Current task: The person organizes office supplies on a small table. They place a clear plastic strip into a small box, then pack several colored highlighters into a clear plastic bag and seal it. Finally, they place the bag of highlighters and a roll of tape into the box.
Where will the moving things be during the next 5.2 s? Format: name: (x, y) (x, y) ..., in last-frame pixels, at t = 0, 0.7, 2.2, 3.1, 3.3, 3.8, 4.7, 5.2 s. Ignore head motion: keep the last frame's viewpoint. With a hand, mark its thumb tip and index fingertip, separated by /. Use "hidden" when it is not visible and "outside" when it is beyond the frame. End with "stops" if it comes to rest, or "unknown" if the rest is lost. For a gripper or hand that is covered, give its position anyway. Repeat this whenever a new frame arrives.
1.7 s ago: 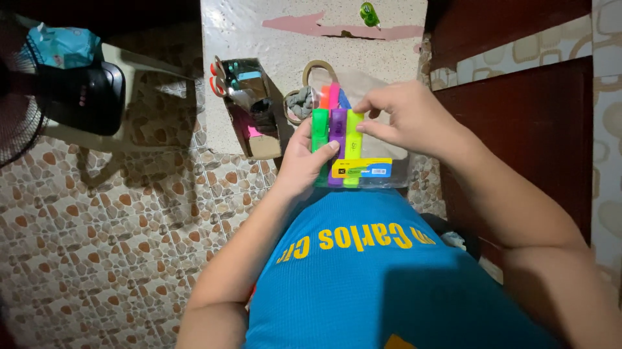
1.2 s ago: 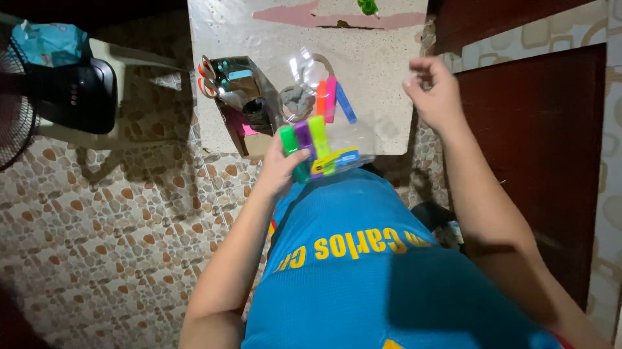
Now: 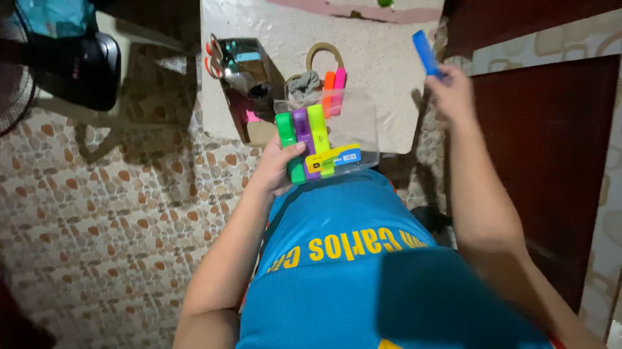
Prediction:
clear plastic bag of highlighters: (328, 139) (356, 155) (343, 163) (339, 169) (338, 170) (334, 162) (336, 140) (358, 127)
blue highlighter: (427, 55) (432, 98) (338, 173) (324, 190) (331, 188) (331, 173) (348, 139) (374, 119)
left hand: (305, 145)/(312, 120) (326, 160)/(343, 114) (313, 160)/(325, 121) (313, 164)/(320, 130) (311, 166)/(319, 127) (306, 162)/(309, 125) (313, 146)/(313, 105) (337, 134)/(325, 98)
right hand: (427, 80)/(433, 70) (466, 82)/(456, 51) (364, 149)/(350, 129) (362, 166)/(349, 150) (358, 164)/(346, 150) (351, 145)/(351, 125) (383, 115)/(380, 88) (338, 161)/(327, 154)

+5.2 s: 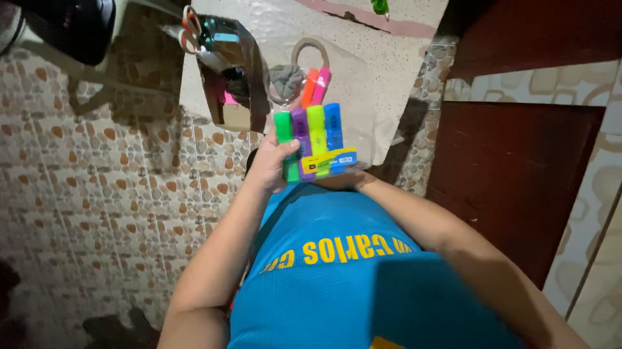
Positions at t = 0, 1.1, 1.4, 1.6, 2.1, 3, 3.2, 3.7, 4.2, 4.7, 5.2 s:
clear plastic bag of highlighters: (325, 140) (324, 143) (291, 144) (274, 145) (262, 138) (300, 156) (296, 162) (295, 173) stops
blue highlighter: (334, 137) (335, 141) (300, 141) (283, 143) (271, 136) (312, 157) (309, 164) (306, 173) stops
pink highlighter: (321, 88) (321, 88) (321, 88) (321, 88) (329, 90) (362, 109) (341, 126) (293, 184) (293, 198) (291, 194) (284, 201)
left hand: (300, 144)/(299, 105) (301, 144)/(304, 119) (268, 145)/(270, 113) (252, 147)/(255, 118) (240, 139)/(243, 114) (269, 153)/(282, 121) (265, 159)/(279, 125) (265, 164)/(280, 120) (266, 169)/(282, 127) stops
right hand: (314, 166)/(305, 156) (307, 152)/(297, 144) (309, 168)/(305, 162) (327, 135)/(328, 137) (331, 100)/(338, 104) (399, 103)/(417, 79) (378, 114)/(382, 81) (328, 143)/(320, 131) (325, 168)/(324, 147) (321, 160)/(330, 147) (314, 167)/(306, 143)

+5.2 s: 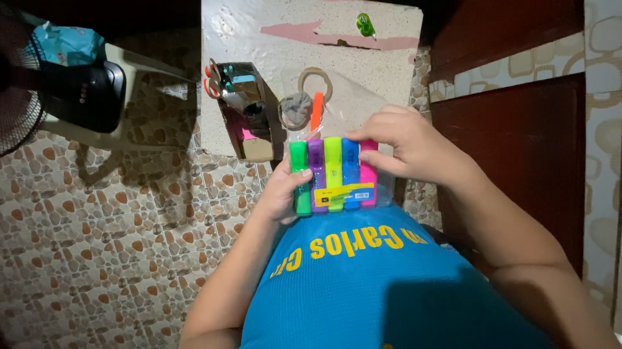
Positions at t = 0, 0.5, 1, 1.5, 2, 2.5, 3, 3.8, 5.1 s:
clear plastic bag of highlighters: (341, 174) (320, 164) (239, 170) (235, 170) (294, 158) (313, 164) (318, 170) (321, 172) (333, 143)
blue highlighter: (351, 173) (329, 162) (246, 164) (243, 167) (302, 154) (325, 162) (329, 169) (330, 171) (338, 140)
pink highlighter: (368, 173) (344, 157) (250, 152) (241, 155) (304, 153) (333, 165) (337, 171) (340, 175) (349, 137)
orange highlighter: (317, 112) (317, 112) (317, 112) (333, 104) (391, 87) (394, 106) (359, 133) (358, 174) (365, 120)
left hand: (314, 172)/(318, 135) (292, 169)/(293, 131) (212, 181)/(208, 152) (209, 179)/(208, 150) (264, 166)/(270, 129) (282, 172)/(292, 130) (285, 175)/(293, 134) (288, 173)/(295, 134) (301, 164)/(297, 136)
right hand: (362, 158)/(351, 138) (360, 142)/(353, 120) (315, 120)/(326, 116) (335, 117)/(334, 112) (417, 100)/(423, 81) (412, 103)/(429, 59) (371, 119)/(371, 91) (372, 162)/(364, 140) (373, 129)/(370, 108)

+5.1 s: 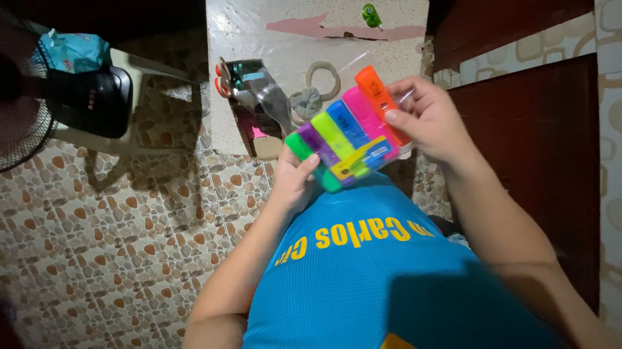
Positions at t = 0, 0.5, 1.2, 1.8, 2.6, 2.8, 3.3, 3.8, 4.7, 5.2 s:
clear plastic bag of highlighters: (347, 133) (384, 152) (391, 163) (389, 163) (374, 143) (368, 145) (340, 125) (346, 156) (342, 160) (341, 159)
blue highlighter: (353, 130) (384, 147) (388, 163) (383, 164) (374, 144) (367, 149) (347, 121) (355, 152) (348, 156) (348, 156)
pink highlighter: (369, 121) (390, 130) (391, 148) (386, 149) (378, 130) (369, 136) (364, 114) (370, 148) (365, 152) (364, 153)
orange highlighter: (383, 106) (390, 108) (391, 128) (387, 129) (378, 110) (371, 119) (381, 108) (387, 146) (381, 152) (382, 151)
left hand: (315, 156)/(310, 128) (357, 124)/(357, 96) (356, 140)/(352, 123) (342, 138)/(343, 124) (346, 124)/(348, 100) (346, 136)/(344, 102) (307, 136)/(308, 118) (321, 157)/(306, 112) (316, 164)/(295, 144) (313, 174)/(289, 130)
right hand: (389, 116)/(385, 95) (401, 116)/(383, 97) (395, 136)/(376, 125) (386, 136)/(368, 125) (382, 118)/(365, 102) (380, 123)/(362, 104) (387, 112)/(381, 89) (387, 114)/(375, 98) (380, 148)/(379, 118) (376, 158)/(364, 120)

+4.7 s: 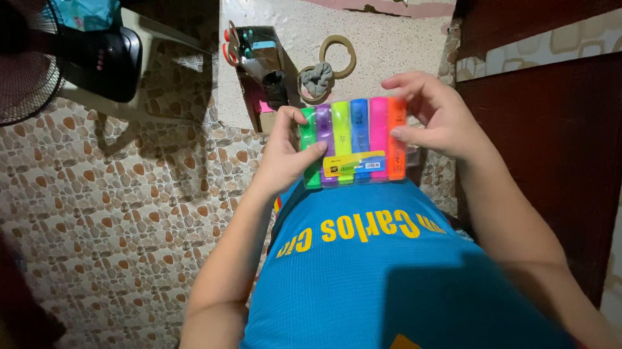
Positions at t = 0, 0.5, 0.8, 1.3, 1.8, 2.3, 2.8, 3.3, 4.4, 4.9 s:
clear plastic bag of highlighters: (354, 142) (353, 142) (344, 141) (347, 134) (353, 132) (350, 130) (350, 133) (350, 128) (352, 150) (346, 169)
blue highlighter: (361, 139) (361, 139) (347, 132) (350, 129) (356, 127) (351, 124) (352, 128) (346, 127) (356, 143) (354, 182)
pink highlighter: (379, 137) (378, 138) (366, 134) (365, 128) (372, 126) (369, 124) (369, 128) (363, 125) (373, 157) (371, 177)
orange highlighter: (397, 138) (397, 137) (385, 135) (384, 126) (392, 125) (387, 122) (388, 126) (382, 118) (394, 164) (388, 168)
clear plastic strip: hidden hidden hidden (416, 117) (425, 113) (456, 112) (459, 85) hidden hidden hidden
left hand: (326, 146)/(305, 122) (322, 155)/(300, 106) (358, 151)/(347, 70) (355, 156)/(354, 89) (363, 155)/(367, 84) (360, 152)/(361, 82) (359, 155)/(361, 85) (358, 149)/(351, 83) (364, 161)/(359, 101) (362, 165)/(355, 133)
right hand: (395, 133)/(398, 100) (389, 144)/(381, 102) (377, 146)/(366, 98) (448, 112)/(439, 102) (464, 105)/(458, 104) (498, 114)/(491, 93) (477, 86)/(482, 88) (402, 106)/(399, 103) (359, 137)/(357, 125) (308, 145)/(307, 135)

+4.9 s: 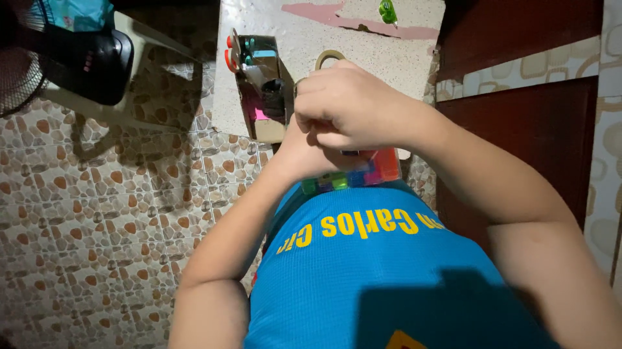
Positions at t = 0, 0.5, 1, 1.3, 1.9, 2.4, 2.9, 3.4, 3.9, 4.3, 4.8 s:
clear plastic bag of highlighters: (348, 165) (350, 163) (350, 145) (348, 144) (349, 141) (352, 144) (362, 145) (368, 143) (368, 142) (382, 138) (406, 147)
blue highlighter: (356, 177) (356, 176) (349, 143) (349, 142) (355, 139) (359, 141) (369, 143) (376, 141) (378, 139) (406, 104) (394, 127)
pink highlighter: (372, 173) (372, 171) (364, 139) (365, 138) (372, 138) (376, 140) (387, 142) (392, 139) (394, 137) (410, 102) (380, 125)
orange highlighter: (388, 164) (389, 166) (381, 136) (381, 135) (389, 138) (394, 140) (404, 141) (409, 138) (410, 133) (414, 101) (370, 124)
left hand: (364, 161)/(357, 132) (346, 143)/(349, 122) (348, 129)/(346, 128) (346, 128)/(345, 132) (315, 141)/(314, 146) (306, 151)/(307, 158) (306, 151)/(309, 157) (309, 143)/(308, 159) (316, 141)/(320, 150) (360, 152)/(353, 145) (430, 199)/(409, 163)
right hand: (316, 138)/(317, 128) (328, 141)/(332, 136) (370, 130)/(405, 44) (375, 148)/(370, 117) (383, 150)/(375, 122) (389, 154)/(383, 122) (400, 154)/(394, 126) (404, 153)/(397, 120) (403, 149)/(397, 120) (400, 139)/(390, 112) (384, 126)/(354, 116)

